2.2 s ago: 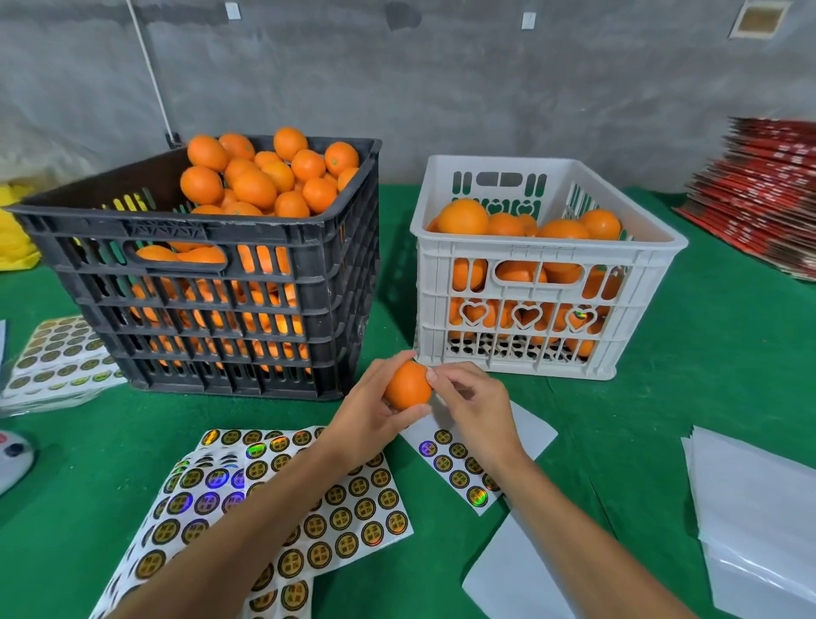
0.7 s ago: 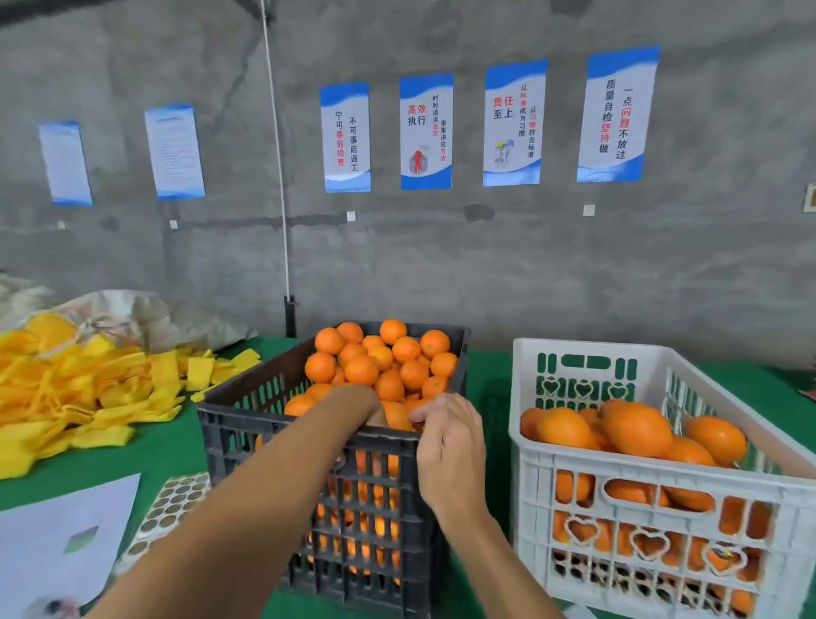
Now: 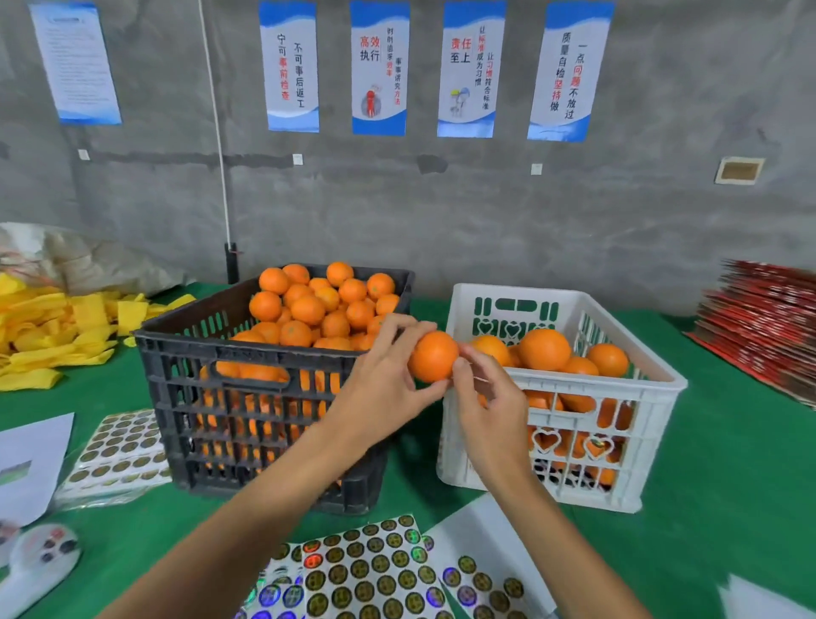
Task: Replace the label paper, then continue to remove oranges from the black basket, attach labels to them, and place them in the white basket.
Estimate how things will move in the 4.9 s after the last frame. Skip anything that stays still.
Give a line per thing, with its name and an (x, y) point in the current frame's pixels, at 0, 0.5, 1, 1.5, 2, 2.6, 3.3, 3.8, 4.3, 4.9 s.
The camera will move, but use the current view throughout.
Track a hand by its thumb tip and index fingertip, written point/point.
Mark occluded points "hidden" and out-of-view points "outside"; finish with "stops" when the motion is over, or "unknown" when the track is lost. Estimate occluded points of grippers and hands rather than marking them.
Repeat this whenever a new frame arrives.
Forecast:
orange: (433, 356) (415, 498) (410, 531) (417, 552) (412, 503) (497, 316) hidden hidden hidden hidden
partly used label sheet: (487, 565) (505, 573) (516, 569) (521, 574) (513, 576) stops
left hand: (448, 381)/(436, 328) (432, 513)/(414, 478) (419, 512)/(425, 519) (433, 538)/(446, 532) (424, 480)/(412, 505) (485, 329)/(477, 309) (353, 357)/(338, 345) unknown
right hand: (459, 361)/(454, 345) (441, 548)/(430, 544) (439, 544)/(439, 520) (451, 525)/(446, 533) (437, 498)/(429, 492) (496, 340)/(527, 303) (377, 330)/(361, 325) (390, 330)/(369, 322) (389, 329)/(368, 322) (440, 341)/(442, 315)

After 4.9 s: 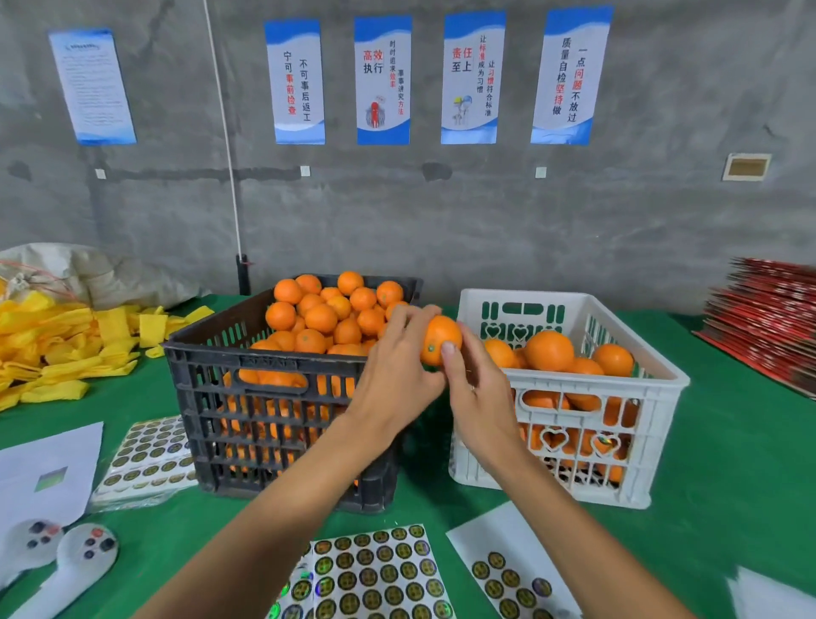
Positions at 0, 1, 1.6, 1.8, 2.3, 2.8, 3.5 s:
orange: (440, 341) (438, 496) (438, 499) (438, 499) (440, 502) (441, 503) (446, 478)
partly used label sheet: (513, 567) (502, 553) (502, 557) (502, 559) (502, 556) (492, 554) (498, 571)
left hand: (445, 361)/(438, 310) (458, 504)/(436, 472) (458, 508)/(437, 473) (457, 507)/(438, 474) (459, 513)/(441, 476) (460, 514)/(445, 478) (474, 499)/(444, 448)
right hand: (448, 345)/(450, 320) (459, 568)/(456, 528) (456, 558)/(457, 541) (454, 560)/(457, 530) (461, 544)/(459, 543) (475, 531)/(471, 540) (470, 499)/(463, 466)

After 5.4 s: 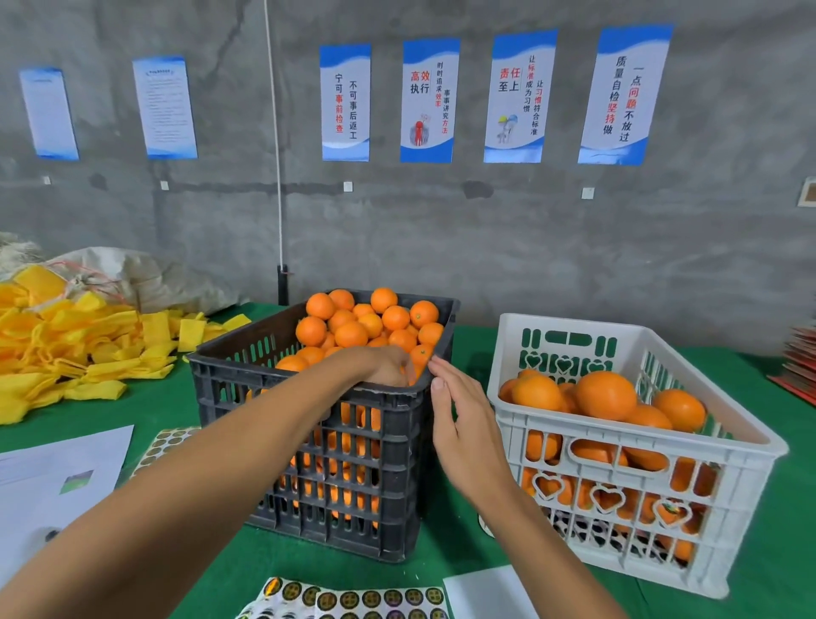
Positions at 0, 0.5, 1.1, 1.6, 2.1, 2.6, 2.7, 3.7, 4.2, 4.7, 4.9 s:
orange: hidden (496, 395) (491, 559) (490, 553) (500, 567) (501, 568) (503, 569) (503, 569) (513, 576) (540, 474) (580, 364)
partly used label sheet: (491, 596) (491, 596) outside outside outside outside outside outside stops
left hand: (403, 387)/(405, 373) (511, 416)/(502, 365) (503, 560)/(488, 530) (501, 561)/(484, 521) (510, 572)/(493, 528) (513, 575)/(494, 529) (516, 579)/(496, 528) (511, 576)/(502, 535) (529, 594)/(517, 539) (559, 503)/(538, 443) (594, 390)/(572, 336)
right hand: (439, 380)/(429, 357) (523, 392)/(518, 370) outside outside outside/(522, 618) outside outside (554, 581)/(544, 573) (544, 578)/(543, 546) (570, 504)/(571, 462) (609, 387)/(607, 358)

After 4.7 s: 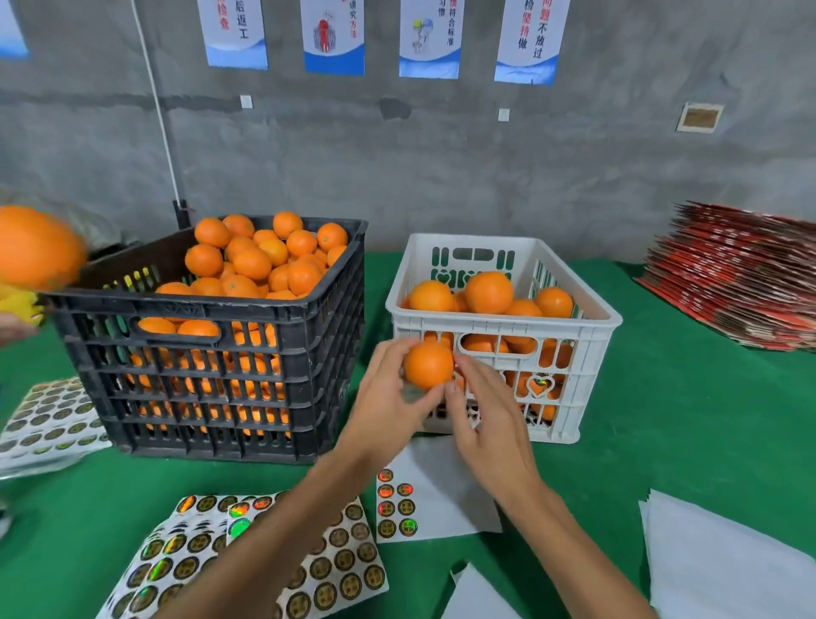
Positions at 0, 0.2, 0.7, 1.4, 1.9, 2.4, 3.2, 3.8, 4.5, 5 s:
orange: (428, 365) (463, 264) hidden hidden hidden hidden hidden hidden hidden hidden
orange: (33, 248) (33, 248) (33, 248) (277, 456) (372, 448) (376, 457) (378, 430) (448, 264) hidden hidden
left hand: (444, 386)/(427, 339) (475, 287)/(457, 239) (309, 240)/(313, 238) (298, 469)/(294, 425) (390, 443)/(376, 422) (389, 456)/(375, 426) (395, 431)/(382, 396) (427, 242)/(424, 216) (293, 301)/(294, 269) (409, 355)/(410, 298)
right hand: (452, 385)/(455, 352) (484, 281)/(485, 257) (370, 275)/(370, 250) (364, 424)/(354, 410) (383, 507)/(400, 459) (402, 491)/(402, 481) (406, 443)/(393, 426) (461, 264)/(472, 240) (352, 272)/(354, 258) (407, 309)/(404, 295)

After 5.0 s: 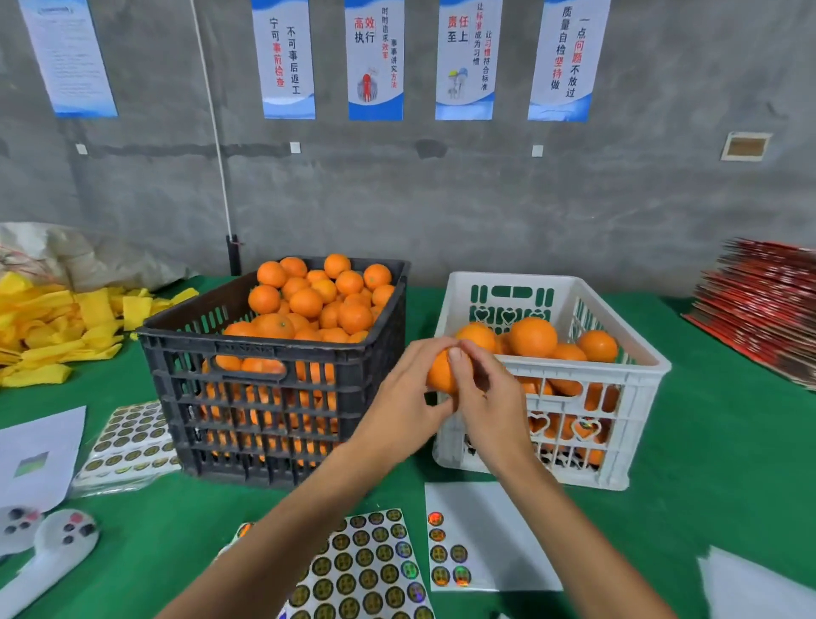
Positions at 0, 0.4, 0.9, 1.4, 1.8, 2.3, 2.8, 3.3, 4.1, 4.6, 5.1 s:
orange: (445, 370) (435, 481) (432, 483) (433, 481) (434, 485) (444, 489) (447, 451) hidden hidden hidden hidden
orange: hidden hidden hidden hidden hidden hidden hidden hidden (415, 300) (452, 484) (432, 475)
left hand: (458, 396)/(459, 342) (455, 493)/(437, 459) (450, 497)/(430, 457) (451, 491)/(429, 457) (452, 501)/(432, 461) (463, 513)/(446, 462) (467, 478)/(449, 423) (471, 275)/(474, 247) (433, 321)/(423, 270) (474, 506)/(469, 458) (450, 489)/(434, 450)
right hand: (458, 353)/(453, 339) (452, 537)/(446, 516) (446, 557)/(446, 529) (452, 555)/(455, 525) (454, 554)/(454, 546) (475, 486)/(462, 486) (469, 476)/(467, 439) (497, 309)/(518, 269) (425, 314)/(437, 282) (458, 485)/(456, 455) (449, 562)/(440, 523)

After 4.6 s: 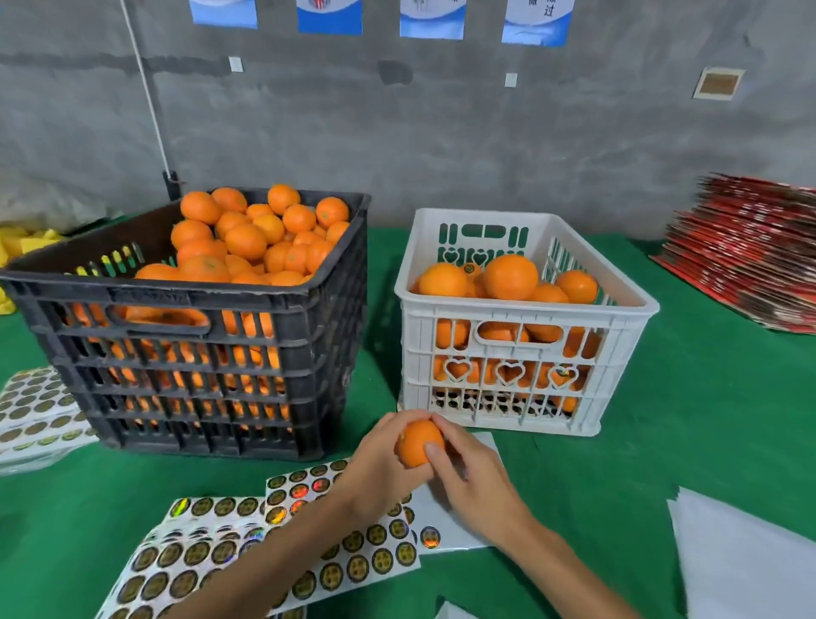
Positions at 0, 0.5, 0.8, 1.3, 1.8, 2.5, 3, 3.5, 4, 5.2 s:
orange: (420, 443) (397, 434) (398, 439) (399, 440) (401, 438) (399, 436) (392, 444) (390, 440) (411, 428) (464, 244)
partly used label sheet: (455, 495) (455, 495) (445, 466) (445, 466) (443, 464) (440, 464) (449, 466) (440, 473) (441, 485) (441, 485)
left hand: (443, 464)/(438, 414) (417, 447)/(399, 406) (417, 449)/(400, 408) (418, 454)/(403, 410) (418, 450)/(401, 408) (415, 450)/(400, 406) (407, 453)/(399, 414) (404, 447)/(397, 411) (431, 451)/(418, 394) (298, 243)/(303, 216)
right hand: (426, 444)/(423, 411) (415, 526)/(406, 483) (414, 507)/(406, 491) (410, 504)/(404, 491) (407, 507)/(415, 497) (412, 508)/(415, 490) (431, 500)/(418, 489) (416, 498)/(415, 490) (436, 423)/(438, 394) (370, 266)/(382, 223)

